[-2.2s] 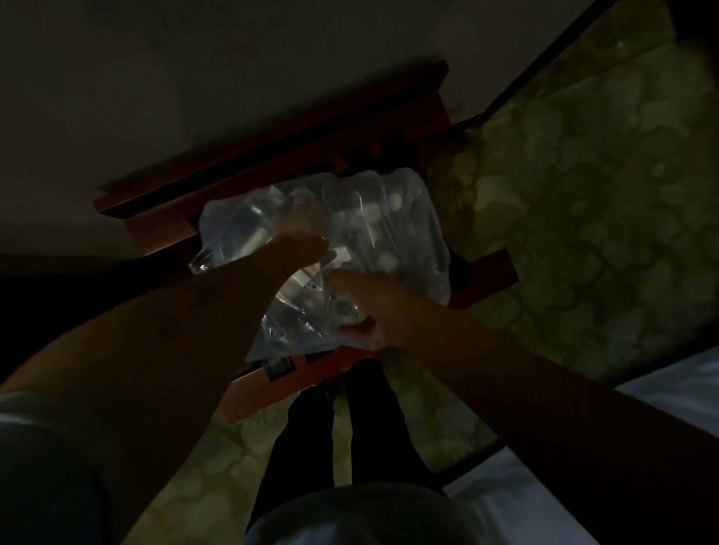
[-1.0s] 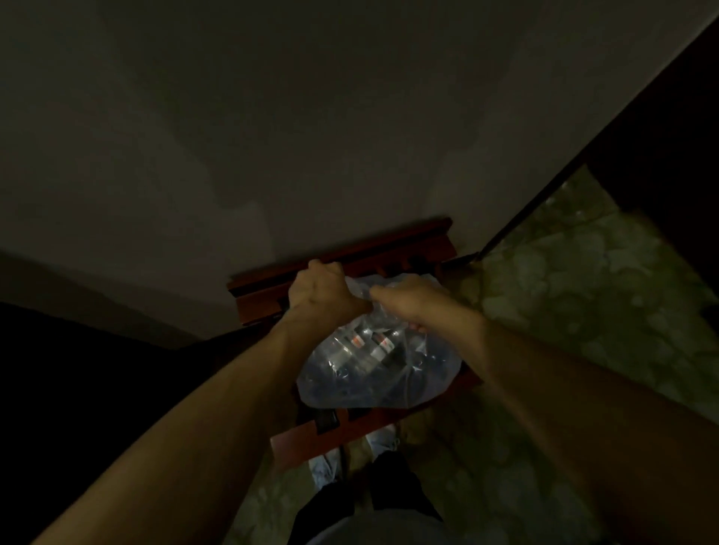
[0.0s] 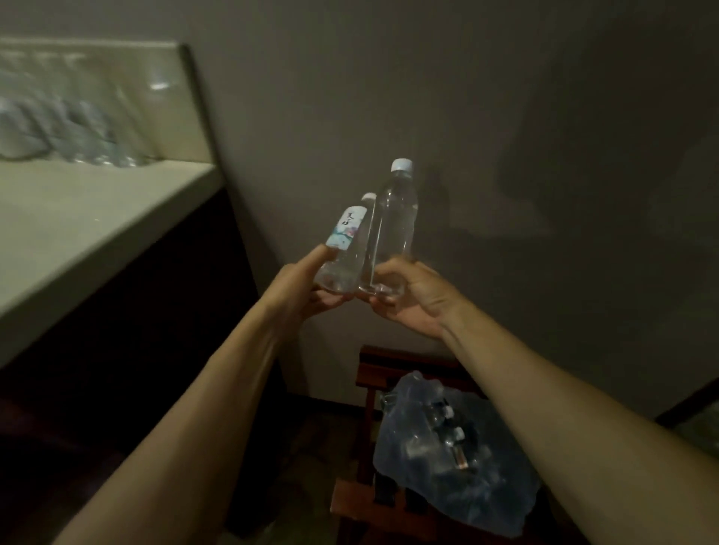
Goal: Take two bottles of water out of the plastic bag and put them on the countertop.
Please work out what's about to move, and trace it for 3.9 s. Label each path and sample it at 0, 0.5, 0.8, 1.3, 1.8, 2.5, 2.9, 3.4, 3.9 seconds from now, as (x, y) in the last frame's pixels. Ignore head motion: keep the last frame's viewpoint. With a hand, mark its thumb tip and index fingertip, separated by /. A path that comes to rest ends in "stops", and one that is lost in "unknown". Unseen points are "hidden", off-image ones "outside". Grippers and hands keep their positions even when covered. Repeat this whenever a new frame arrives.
clear water bottle with white cap: (348, 242) (162, 173) (36, 138) outside (54, 131) (78, 128) (97, 126) (101, 124) (107, 118)
clear water bottle with white cap: (392, 228) (235, 171) (102, 146) (86, 145) (113, 138) (126, 133) (134, 129) (139, 127) (147, 121)
left hand: (340, 251)/(343, 260) (201, 245)/(220, 232) (88, 213)/(101, 199) (35, 175)/(45, 173) (94, 178)/(76, 155) (94, 165)/(95, 153) (114, 162)/(111, 152) (114, 159)/(110, 149) (121, 152)/(110, 142)
right hand: (370, 270)/(375, 253) (205, 221)/(234, 207) (62, 194)/(122, 182) (61, 200)/(85, 169) (100, 175)/(117, 148) (101, 165)/(146, 146) (119, 160)/(146, 144) (123, 157)/(156, 151) (132, 150)/(164, 141)

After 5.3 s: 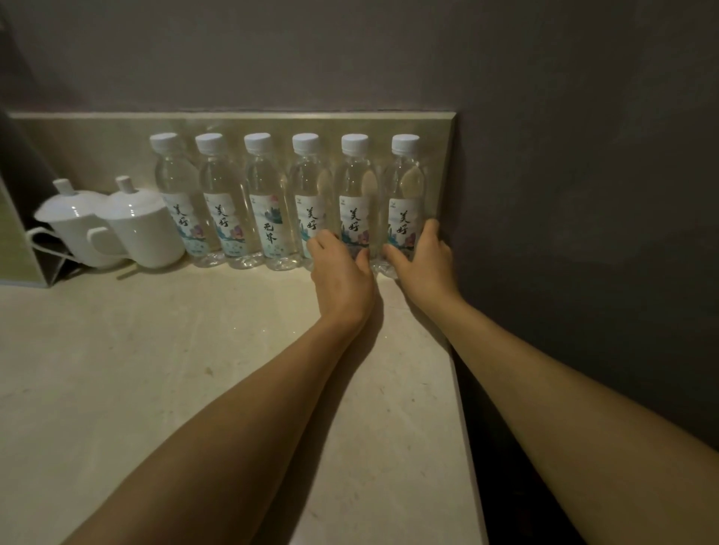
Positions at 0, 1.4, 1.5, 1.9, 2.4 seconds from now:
left hand: (363, 246)/(339, 238) (365, 244)/(341, 236) (366, 243)/(343, 237) (365, 252)/(372, 262) (491, 267)/(493, 303)
right hand: (385, 244)/(414, 233) (388, 244)/(417, 233) (391, 247)/(419, 235) (404, 252)/(414, 245) (525, 284)/(511, 308)

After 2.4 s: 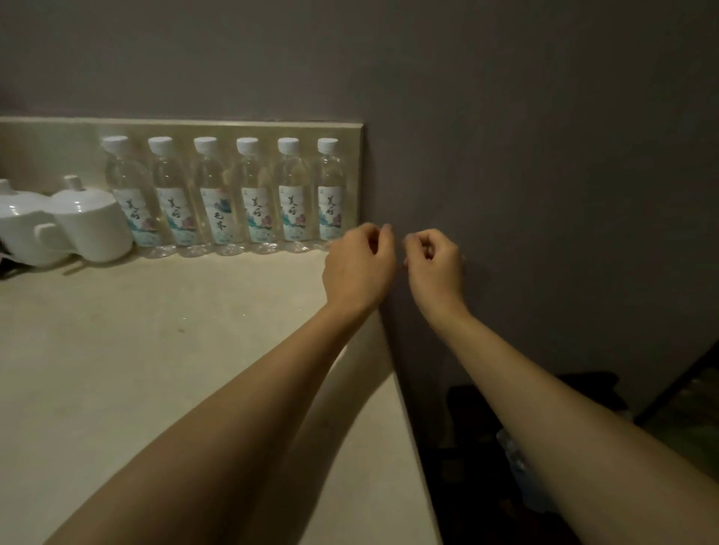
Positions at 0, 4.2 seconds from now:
translucent plastic bag of bottles: (524, 472) (581, 464)
left hand: (387, 221)/(392, 248) (592, 421)/(575, 424)
right hand: (411, 234)/(404, 251) (593, 433)/(590, 446)

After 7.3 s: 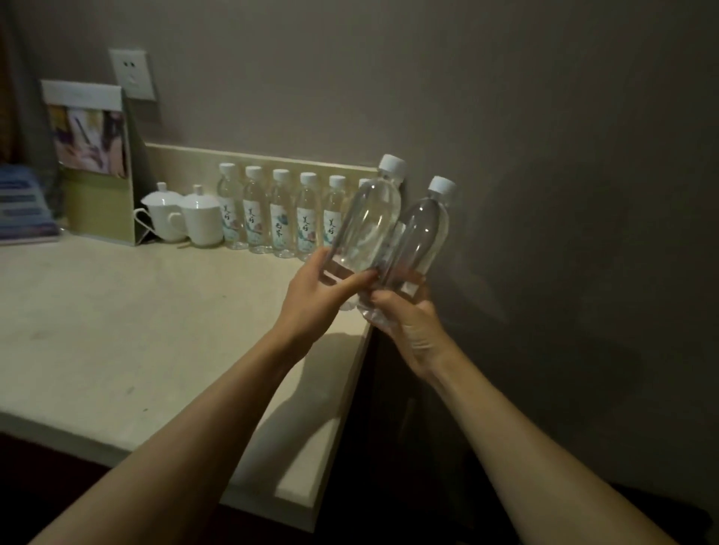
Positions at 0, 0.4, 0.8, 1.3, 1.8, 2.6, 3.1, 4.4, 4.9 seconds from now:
clear water bottle with white cap: (364, 230) (299, 223) (241, 215) (214, 228) (210, 238) (203, 225) (208, 226) (241, 216) (241, 217)
clear water bottle with white cap: (411, 249) (341, 234) (273, 212) (246, 230) (242, 241) (232, 230) (238, 233) (258, 223) (257, 222)
left hand: (373, 270)/(356, 253) (306, 251)/(293, 240) (246, 237)/(244, 221) (221, 256)/(222, 226) (218, 260)/(220, 232) (208, 241)/(211, 219) (207, 253)/(199, 237) (235, 236)/(231, 230) (235, 237)/(233, 228)
right hand: (368, 296)/(378, 272) (306, 251)/(330, 239) (253, 228)/(269, 224) (218, 255)/(244, 231) (235, 275)/(230, 242) (204, 240)/(240, 226) (210, 258)/(250, 248) (233, 241)/(269, 237) (234, 242)/(267, 238)

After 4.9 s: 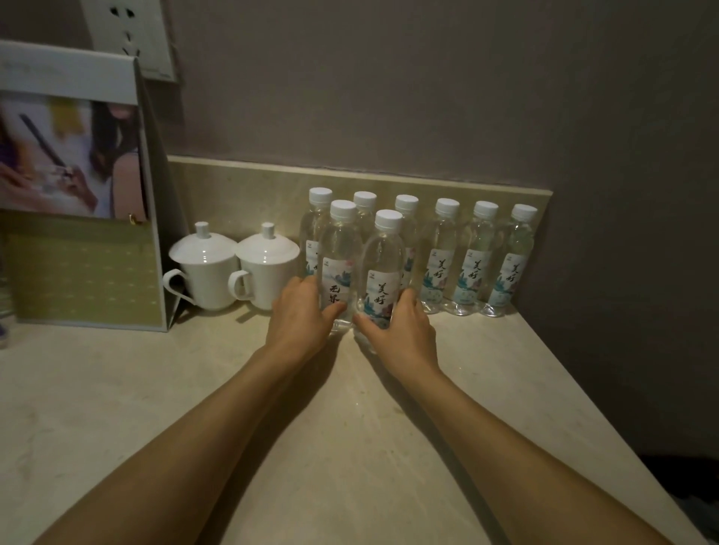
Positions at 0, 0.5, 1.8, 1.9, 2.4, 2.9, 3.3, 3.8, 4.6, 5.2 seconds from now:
left hand: (343, 299)/(327, 283) (342, 301)/(324, 284) (346, 303)/(330, 283) (345, 301)/(329, 282) (347, 302)/(328, 284) (352, 296)/(330, 285) (576, 300)/(559, 318) outside outside outside
right hand: (354, 310)/(392, 295) (356, 304)/(390, 291) (358, 303)/(392, 290) (359, 305)/(391, 292) (361, 305)/(388, 295) (367, 303)/(392, 294) (589, 313)/(594, 320) outside outside outside

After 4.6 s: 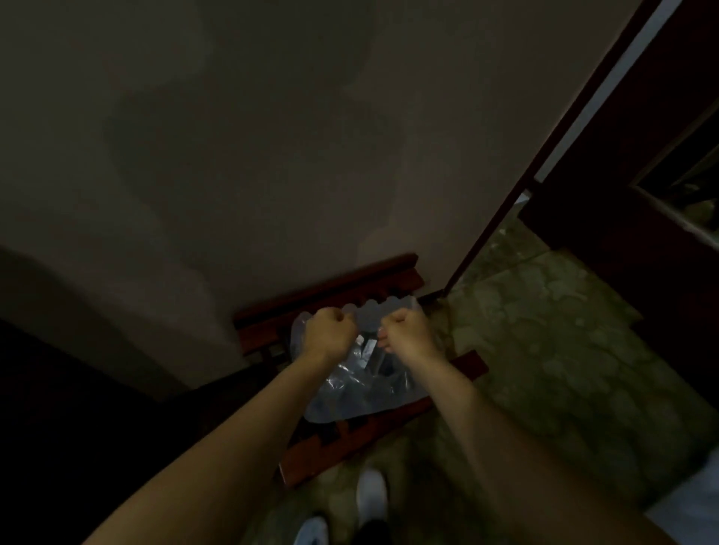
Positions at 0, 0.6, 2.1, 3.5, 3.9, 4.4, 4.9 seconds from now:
clear water bottle with white cap: hidden hidden hidden (274, 265) (215, 272) hidden hidden
clear water bottle with white cap: hidden hidden (370, 337) (309, 192) (276, 158) hidden hidden
left hand: (349, 312)/(354, 331) (361, 360)/(359, 364) (369, 361)/(348, 356) (266, 243)/(279, 263) (196, 280)/(227, 286) outside unknown
right hand: (385, 321)/(380, 332) (364, 356)/(360, 355) (360, 326)/(363, 332) (314, 206)/(306, 208) (289, 196)/(249, 190) unknown

